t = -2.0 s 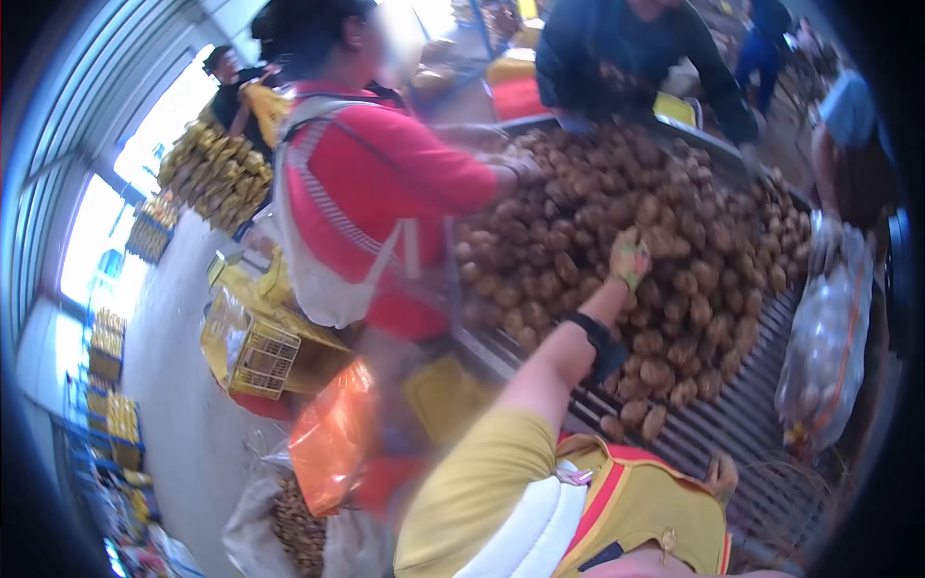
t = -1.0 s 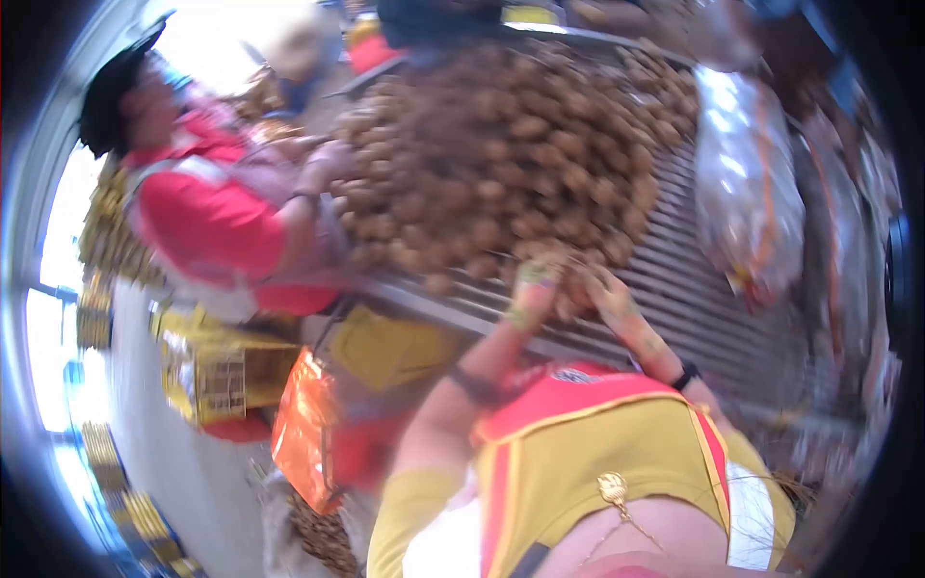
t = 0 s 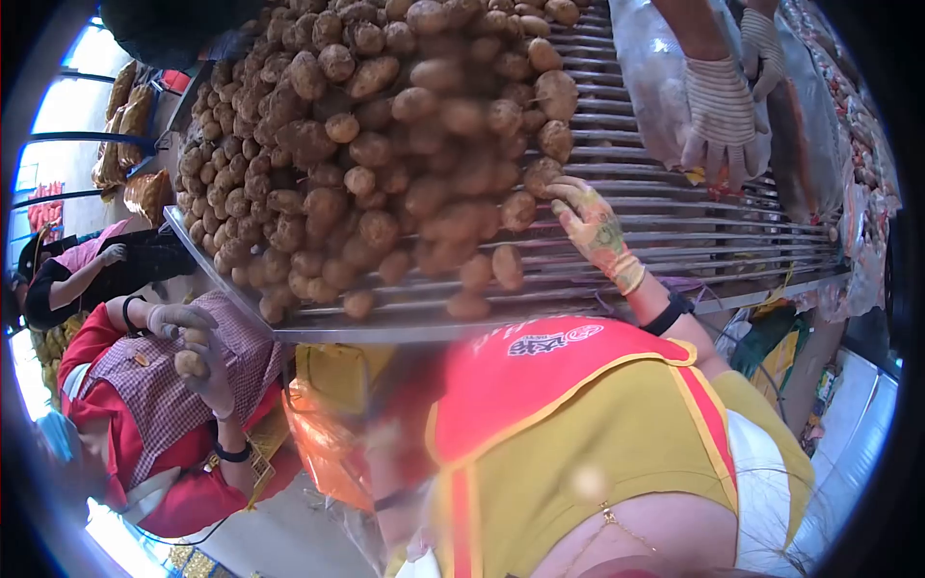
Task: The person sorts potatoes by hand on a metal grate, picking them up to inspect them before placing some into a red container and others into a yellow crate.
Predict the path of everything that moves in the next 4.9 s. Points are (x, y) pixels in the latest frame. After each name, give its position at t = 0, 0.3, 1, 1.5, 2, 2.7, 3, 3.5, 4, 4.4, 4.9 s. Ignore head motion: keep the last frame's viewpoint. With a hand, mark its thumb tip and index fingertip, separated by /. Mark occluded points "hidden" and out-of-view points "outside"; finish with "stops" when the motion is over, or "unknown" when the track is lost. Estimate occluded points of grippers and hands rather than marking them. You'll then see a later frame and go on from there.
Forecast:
large oblong potato: (556, 94) (556, 94) (564, 94) (601, 152) (471, 310) hidden hidden hidden hidden hidden hidden
long tan potato: hidden hidden hidden hidden hidden hidden hidden hidden hidden (391, 192) (379, 311)
left hand: (398, 405)/(389, 394) (418, 302)/(409, 279) (545, 263)/(552, 238) (597, 199)/(554, 146) (436, 328)/(480, 280) (364, 498)/(363, 488) (387, 345)/(380, 332) (358, 113)/(354, 90) (393, 90)/(381, 49) (348, 200)/(397, 157) (394, 310)/(420, 278)
right hand: (557, 213)/(547, 192) (507, 275)/(495, 264) (560, 95)/(571, 68) (590, 134)/(555, 121) (530, 262)/(505, 229) (560, 282)/(538, 264) (611, 251)/(599, 240) (626, 269)/(627, 239) (637, 267)/(638, 245) (625, 245)/(620, 224) (607, 240)/(596, 219)

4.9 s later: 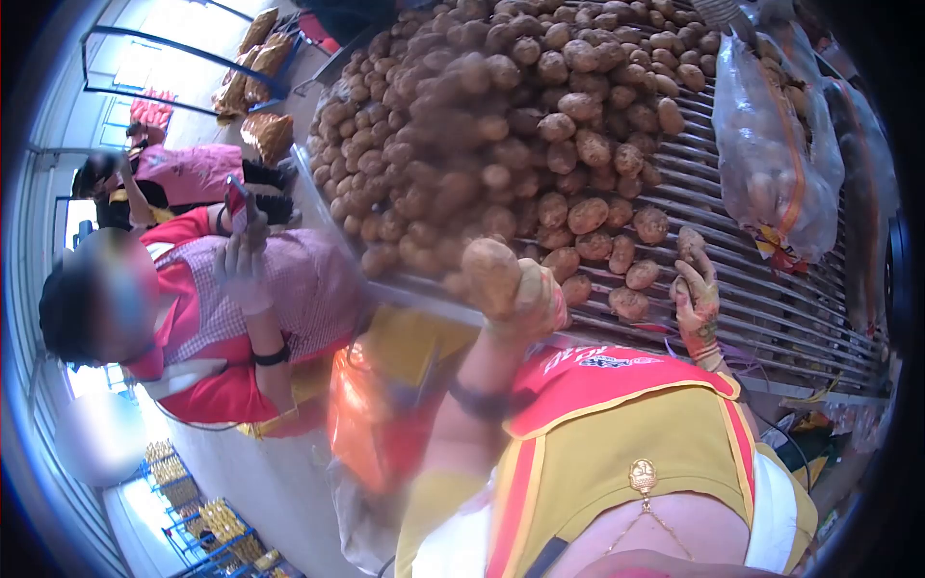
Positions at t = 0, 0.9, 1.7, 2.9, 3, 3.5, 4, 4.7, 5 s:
long tan potato: (491, 275) (539, 308) (637, 275) (642, 264) (628, 257) (637, 255) (602, 255) (614, 287) (588, 331)
long tan potato: hidden hidden hidden hidden hidden hidden (671, 164) (633, 243) (613, 280)
left hand: (504, 276)/(531, 261) (508, 321)/(553, 295) (635, 271)/(636, 279) (612, 250)/(654, 261) (602, 240)/(642, 254) (641, 245)/(647, 245) (612, 211)/(626, 230) (617, 239)/(630, 241) (619, 314)/(638, 291)
right hand: (681, 286)/(675, 265) (672, 309)/(671, 283) (650, 217)/(643, 206) (679, 204)/(665, 193) (667, 215)/(666, 197) (664, 161)/(665, 146) (698, 153)/(665, 140) (643, 254)/(649, 232) (612, 317)/(603, 276)

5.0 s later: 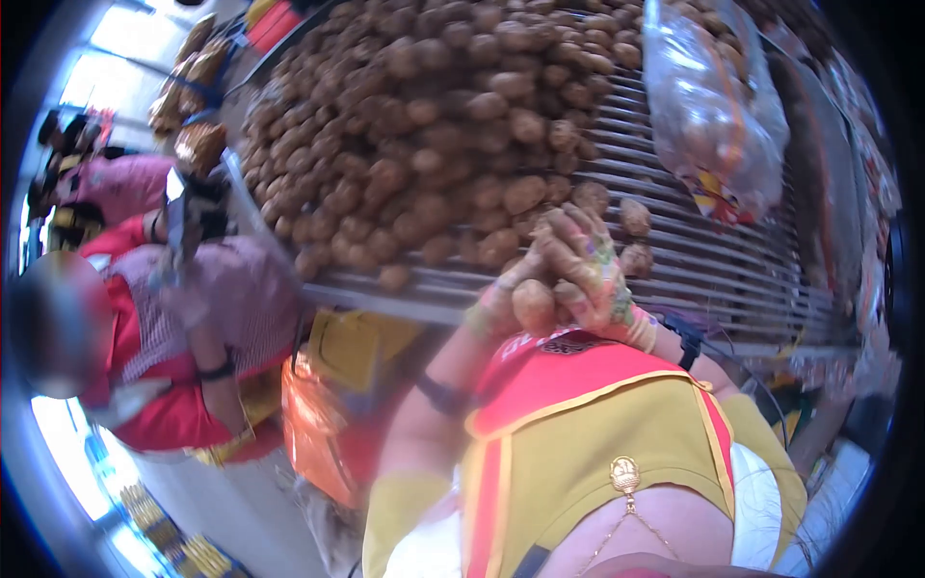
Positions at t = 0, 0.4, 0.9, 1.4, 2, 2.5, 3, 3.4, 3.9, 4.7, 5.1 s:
long tan potato: (533, 306) (485, 374) hidden hidden hidden hidden hidden hidden hidden hidden hidden
long tan potato: (555, 249) (498, 323) hidden hidden hidden hidden hidden hidden hidden hidden hidden
large muddy potato: hidden hidden hidden hidden hidden (416, 111) (437, 142) (489, 183) (404, 180) (364, 189) hidden
left hand: (566, 284)/(583, 259) (487, 338)/(504, 332) (344, 330)/(351, 321) (403, 291)/(373, 271) (441, 240)/(404, 213) (439, 119)/(402, 99) (408, 128)/(447, 119) (451, 184)/(471, 161) (426, 182)/(401, 164) (421, 197)/(380, 162) (335, 99)/(325, 91)
right hand: (558, 288)/(543, 245) (522, 273)/(509, 253) (573, 257)/(566, 240) (611, 306)/(614, 294) (595, 312)/(594, 295) (599, 303)/(599, 293) (569, 240)/(571, 216) (476, 217)/(496, 157) (490, 187)/(485, 158) (414, 107)/(395, 75) (371, 70)/(360, 55)

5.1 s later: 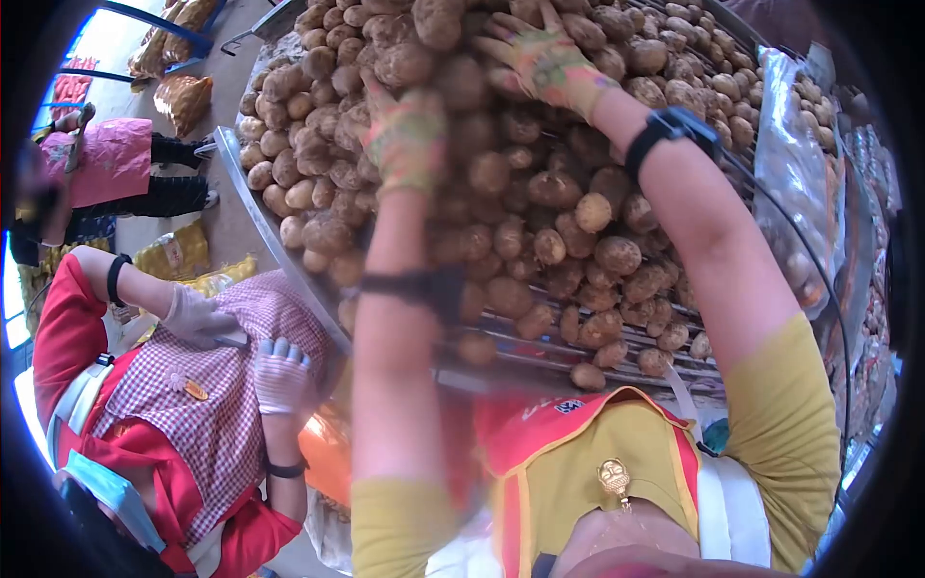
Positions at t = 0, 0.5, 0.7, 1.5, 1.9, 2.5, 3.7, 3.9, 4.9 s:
handful of small potatoes: hidden hidden hidden hidden hidden (612, 479) (684, 471) (677, 497) hidden
handful of round potatoes: hidden hidden hidden hidden hidden (522, 469) (604, 494) (631, 525) (439, 569)
left hand: (437, 106)/(416, 86) (535, 213)/(526, 193) (521, 169)/(505, 156) (519, 321)/(512, 298) (475, 416)/(471, 389) (526, 479)/(530, 447) (605, 504)/(613, 478) (625, 530)/(650, 502) (437, 572)/(440, 569)
right hand: (499, 74)/(481, 43) (591, 271)/(579, 230) (611, 319)/(607, 283) (607, 346)/(602, 331) (582, 394)/(583, 385) (610, 487)/(599, 475) (706, 460)/(695, 455) (703, 494)/(690, 477) (459, 563)/(434, 546)

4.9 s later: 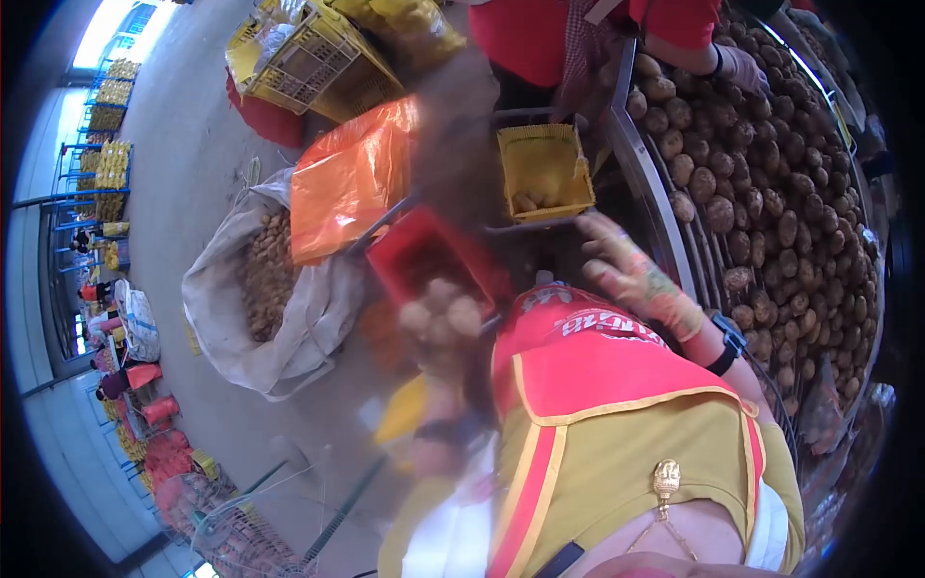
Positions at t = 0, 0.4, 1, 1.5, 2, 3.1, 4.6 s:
left hand: (425, 318)/(442, 315) (517, 243)/(510, 219) (763, 344)/(784, 329) (729, 328)/(749, 294) (728, 329)/(748, 299) (785, 388)/(782, 374) (802, 357)/(793, 354)
right hand: (596, 273)/(584, 224) (692, 312)/(689, 297) (759, 433)/(767, 426) (764, 419)/(767, 418) (735, 464)/(743, 460) (732, 434)/(746, 424) (716, 447)/(728, 440)

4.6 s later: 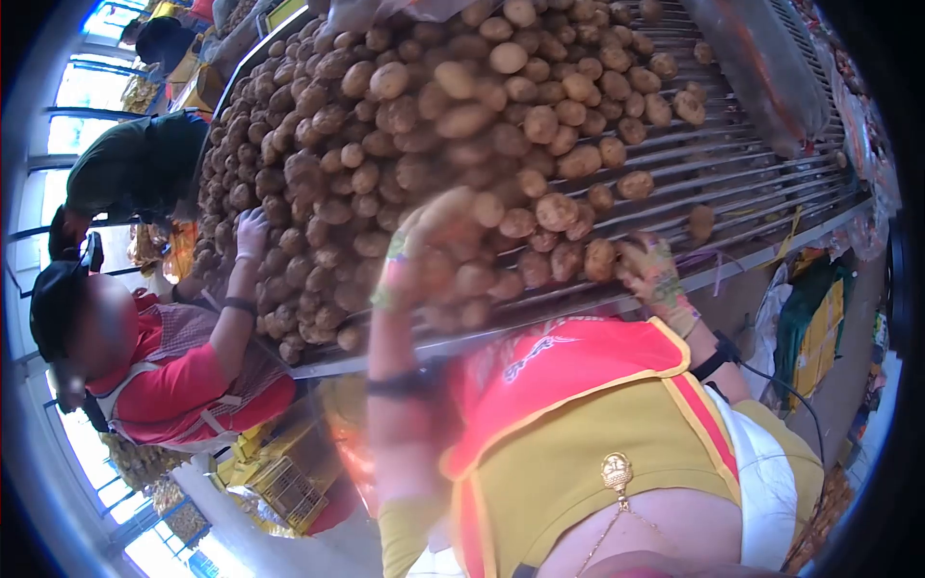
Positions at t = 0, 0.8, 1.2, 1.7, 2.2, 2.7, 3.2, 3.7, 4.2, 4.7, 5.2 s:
smooth oval potato: hidden (413, 350) (408, 352) (401, 351) (410, 348) (396, 317) (386, 314) (384, 408) (354, 426) hidden hidden
oblong yellowish potato: (451, 214) (404, 292) (407, 294) (404, 294) (412, 291) (373, 262) (355, 264) (353, 376) (333, 435) hidden hidden
pale round potato: hidden hidden hidden hidden hidden (454, 223) (406, 271) (389, 371) (346, 412) hidden hidden
rough brown potato: hidden hidden hidden hidden hidden hidden hidden (443, 238) (412, 308) (413, 279) (392, 326)
left hand: (438, 218)/(455, 202) (402, 308)/(407, 269) (404, 316)/(406, 270) (382, 295)/(422, 269) (391, 293)/(429, 266) (348, 264)/(408, 235) (332, 282)/(364, 248) (348, 375)/(370, 348) (336, 433)/(336, 416) (373, 377)/(383, 353) (368, 330)/(380, 294)
right hand: (624, 268)/(621, 240) (464, 274)/(453, 235) (452, 260)/(444, 246) (463, 264)/(450, 240) (443, 278)/(435, 264) (478, 190)/(442, 191) (452, 138)/(443, 110) (462, 204)/(418, 232) (405, 272)/(395, 306) (410, 258)/(395, 284) (468, 243)/(449, 220)

